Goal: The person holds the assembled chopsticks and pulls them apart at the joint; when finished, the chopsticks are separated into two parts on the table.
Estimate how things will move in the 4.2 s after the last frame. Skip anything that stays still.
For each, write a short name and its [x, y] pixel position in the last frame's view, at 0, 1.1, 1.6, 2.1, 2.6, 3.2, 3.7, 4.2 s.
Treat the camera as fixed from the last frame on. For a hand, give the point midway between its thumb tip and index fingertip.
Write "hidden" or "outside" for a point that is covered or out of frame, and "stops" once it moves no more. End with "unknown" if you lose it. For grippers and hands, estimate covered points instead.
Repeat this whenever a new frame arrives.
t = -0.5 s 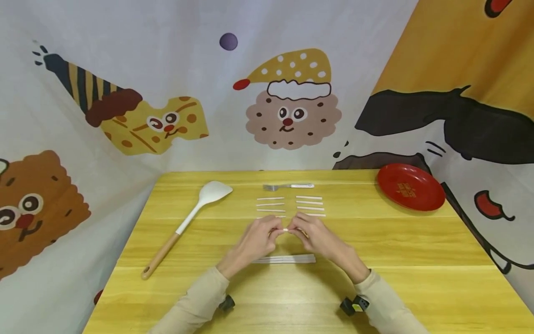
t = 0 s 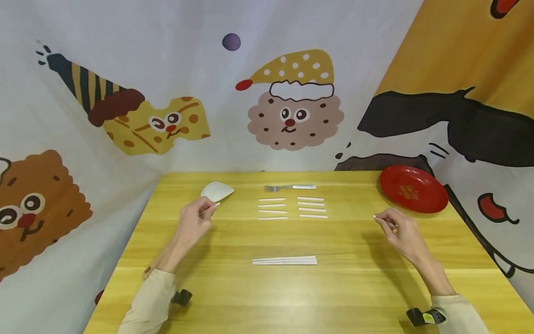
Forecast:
white chopstick tip half: hidden [265, 213] [276, 220] [277, 226] [278, 227] [272, 226] stops
white chopstick handle half: [380, 219] [321, 216] [309, 218] [308, 223] [309, 225] [314, 224] stops
right hand: [374, 222] [321, 216] [311, 219] [308, 224] [308, 225] [308, 223] [300, 248] [296, 259]

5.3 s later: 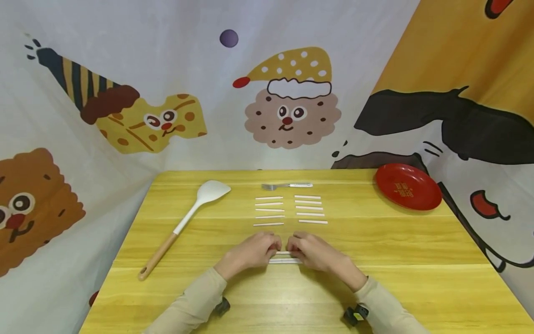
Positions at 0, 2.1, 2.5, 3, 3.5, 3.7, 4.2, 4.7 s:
white chopstick tip half: [278, 252] [210, 207] [243, 213] [271, 220] [278, 230] [279, 231] [278, 232] [275, 233]
white chopstick handle half: [289, 252] [353, 221] [340, 220] [319, 223] [310, 227] [310, 227] [310, 228] [318, 230]
left hand: [279, 253] [214, 212] [244, 215] [271, 222] [278, 231] stops
right hand: [292, 254] [350, 223] [339, 221] [316, 223] [309, 226] stops

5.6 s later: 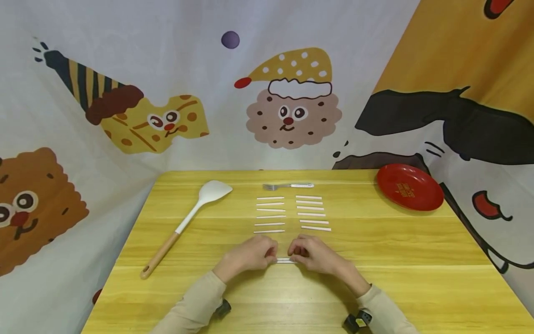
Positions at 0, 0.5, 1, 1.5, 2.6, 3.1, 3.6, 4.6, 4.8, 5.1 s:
white chopstick tip half: [279, 259] [278, 257] [280, 242] [283, 233] [292, 235] [293, 237] [197, 190] [252, 214] [259, 217] [265, 225]
white chopstick handle half: [290, 259] [289, 257] [291, 243] [291, 233] [302, 235] [303, 237] [388, 219] [333, 224] [325, 226] [316, 229]
left hand: [275, 263] [275, 258] [282, 247] [286, 236] [293, 239] [295, 241] [196, 195] [255, 216] [260, 219] [265, 225]
right hand: [291, 259] [291, 258] [293, 245] [291, 236] [306, 239] [306, 242] [389, 225] [334, 226] [326, 226] [318, 229]

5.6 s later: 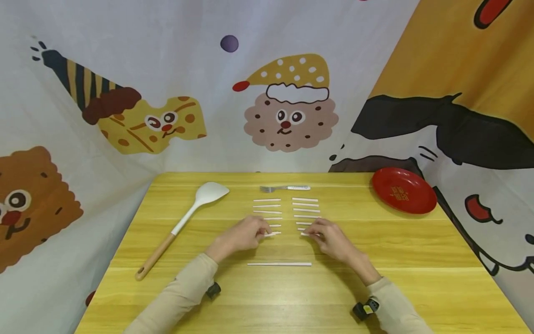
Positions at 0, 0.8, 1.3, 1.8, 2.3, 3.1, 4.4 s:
white chopstick tip half: [264, 263] [264, 263] [264, 263] [264, 263] [274, 264] [278, 241] [210, 216]
white chopstick handle half: [295, 263] [295, 263] [295, 263] [295, 263] [287, 264] [290, 241] [352, 221]
left hand: [268, 237] [270, 242] [271, 242] [273, 250] [273, 267] [281, 244] [213, 220]
right hand: [308, 236] [308, 238] [307, 238] [300, 241] [289, 263] [293, 242] [349, 226]

